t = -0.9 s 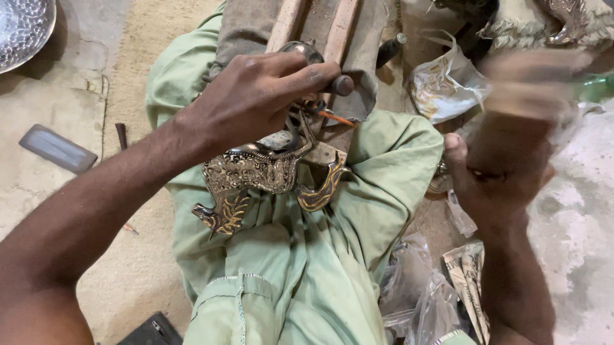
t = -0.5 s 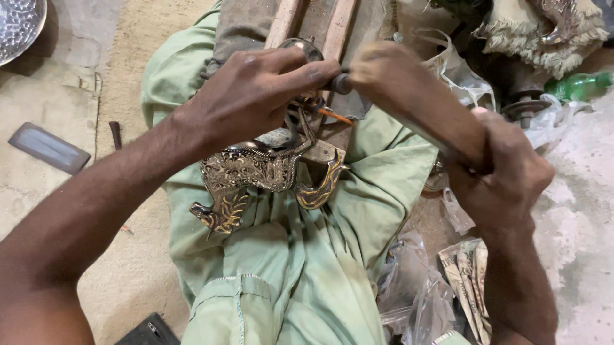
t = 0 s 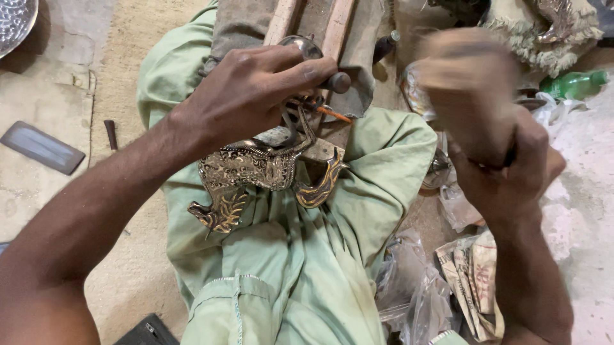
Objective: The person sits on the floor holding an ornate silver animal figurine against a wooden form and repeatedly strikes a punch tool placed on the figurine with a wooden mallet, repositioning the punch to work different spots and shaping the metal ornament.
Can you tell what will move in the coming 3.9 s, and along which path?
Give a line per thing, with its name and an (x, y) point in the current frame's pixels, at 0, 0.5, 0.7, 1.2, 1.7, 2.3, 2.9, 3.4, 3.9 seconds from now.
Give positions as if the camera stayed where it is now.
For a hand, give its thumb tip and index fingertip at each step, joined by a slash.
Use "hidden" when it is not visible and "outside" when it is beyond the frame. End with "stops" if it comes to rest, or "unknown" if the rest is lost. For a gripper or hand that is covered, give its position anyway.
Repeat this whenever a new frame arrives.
wooden mallet: (472, 94) (507, 106) (491, 99) (559, 90) (576, 84) (413, 80) (494, 30) (470, 29) (448, 28)
metal punch tool: (335, 82) (330, 82) (329, 79) (324, 79) (318, 77) (310, 73) (302, 70) (291, 67) (280, 67)
left hand: (294, 80)/(338, 62) (287, 84)/(330, 63) (282, 77)/(327, 60) (273, 77)/(323, 60) (274, 75)/(317, 58) (270, 77)/(311, 51) (272, 75)/(299, 45) (268, 77)/(285, 47) (262, 78)/(285, 47)
right hand: (450, 131)/(484, 109) (442, 127)/(488, 109) (457, 131)/(492, 112) (480, 120)/(525, 94) (473, 109)/(518, 88) (480, 96)/(504, 58) (479, 90)/(507, 48) (469, 67)/(515, 11) (495, 80)/(521, 42)

